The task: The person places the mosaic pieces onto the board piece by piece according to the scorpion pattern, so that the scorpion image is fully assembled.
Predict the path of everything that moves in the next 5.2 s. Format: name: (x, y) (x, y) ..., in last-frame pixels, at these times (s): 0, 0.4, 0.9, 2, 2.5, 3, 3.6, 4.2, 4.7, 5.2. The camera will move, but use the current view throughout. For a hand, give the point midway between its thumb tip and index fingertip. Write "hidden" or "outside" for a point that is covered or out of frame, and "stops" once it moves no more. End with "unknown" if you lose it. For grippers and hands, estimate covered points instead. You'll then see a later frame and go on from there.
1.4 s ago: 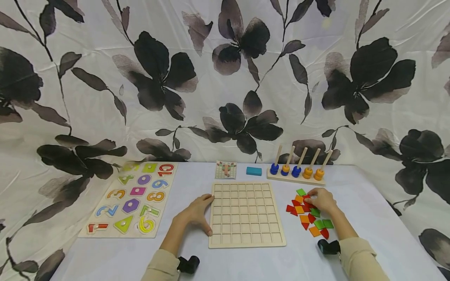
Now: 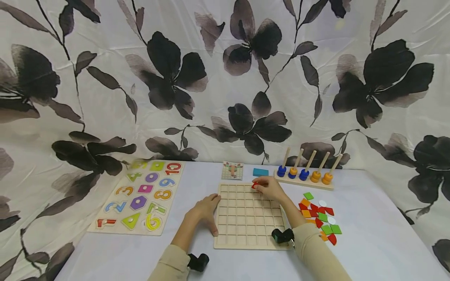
red quarter-circle mosaic piece: (255, 186) (245, 183) (238, 181) (231, 188) stops
red quarter-circle mosaic piece: (329, 211) (329, 211) (329, 211) (329, 211) (329, 211) (329, 211) (329, 211) (328, 209) (327, 205) (318, 201)
right hand: (248, 183) (239, 183) (231, 179) (224, 187) (248, 185) (304, 202) (323, 211) (323, 211) (321, 206) (311, 199)

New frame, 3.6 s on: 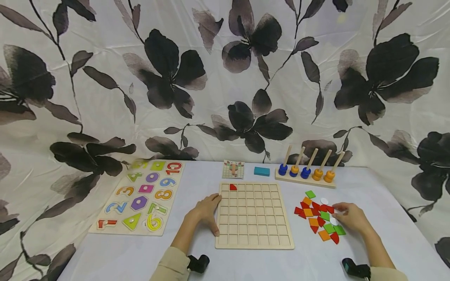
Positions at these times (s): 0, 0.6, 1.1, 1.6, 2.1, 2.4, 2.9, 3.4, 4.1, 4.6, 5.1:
red quarter-circle mosaic piece: (330, 209) (330, 208) (329, 204) (320, 200) (312, 192) (304, 187) (280, 184) (259, 184) (239, 185) (231, 188) (227, 193)
right hand: (324, 209) (325, 209) (323, 204) (313, 198) (305, 189) (294, 185) (272, 182) (252, 183) (233, 184) (226, 187) (222, 189)

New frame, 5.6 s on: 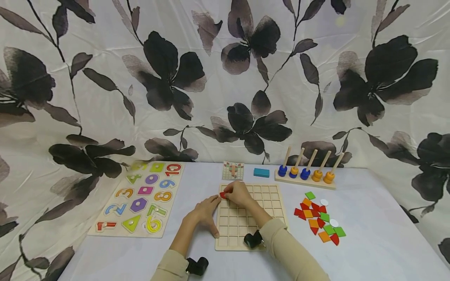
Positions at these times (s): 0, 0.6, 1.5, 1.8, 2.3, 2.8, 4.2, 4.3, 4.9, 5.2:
red quarter-circle mosaic piece: (322, 209) (322, 209) (322, 209) (322, 209) (322, 209) hidden (322, 209) (322, 209) (322, 209) (319, 200)
right hand: (219, 192) (218, 195) (219, 195) (219, 196) (248, 193) (300, 201) (313, 208) (314, 209) (315, 209) (310, 198)

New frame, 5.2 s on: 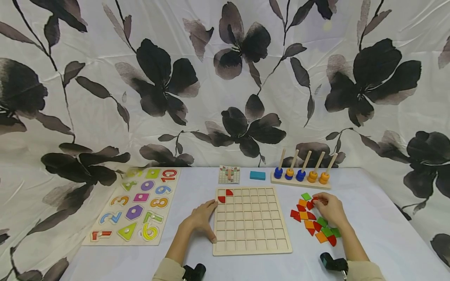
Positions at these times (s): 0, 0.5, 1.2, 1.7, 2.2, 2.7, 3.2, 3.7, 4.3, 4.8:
red quarter-circle mosaic piece: (314, 201) (280, 195) (262, 190) stops
right hand: (306, 199) (273, 190) (256, 185) (255, 188) (257, 192) (278, 198) (306, 205) (303, 207) (301, 207) (297, 198)

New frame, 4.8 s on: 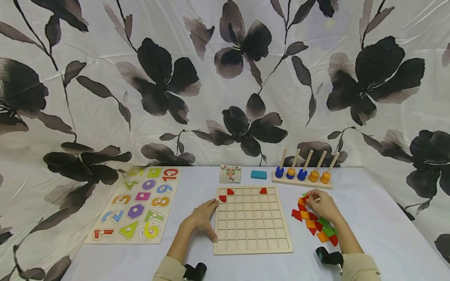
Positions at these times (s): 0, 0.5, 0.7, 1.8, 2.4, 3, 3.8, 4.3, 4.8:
red quarter-circle mosaic piece: (306, 198) (291, 190) (285, 190) (274, 194) (271, 197) stops
right hand: (299, 197) (284, 188) (278, 188) (266, 191) (263, 194) (264, 197) (303, 195) (298, 197) (299, 195)

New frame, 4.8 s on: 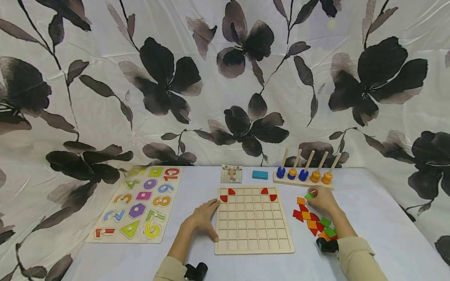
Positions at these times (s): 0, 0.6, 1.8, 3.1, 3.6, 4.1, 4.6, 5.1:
green square mosaic piece: (309, 196) (301, 191) (266, 193) (263, 197) stops
right hand: (300, 195) (292, 189) (258, 193) (255, 196) (256, 196) (254, 197) (265, 193) (293, 193)

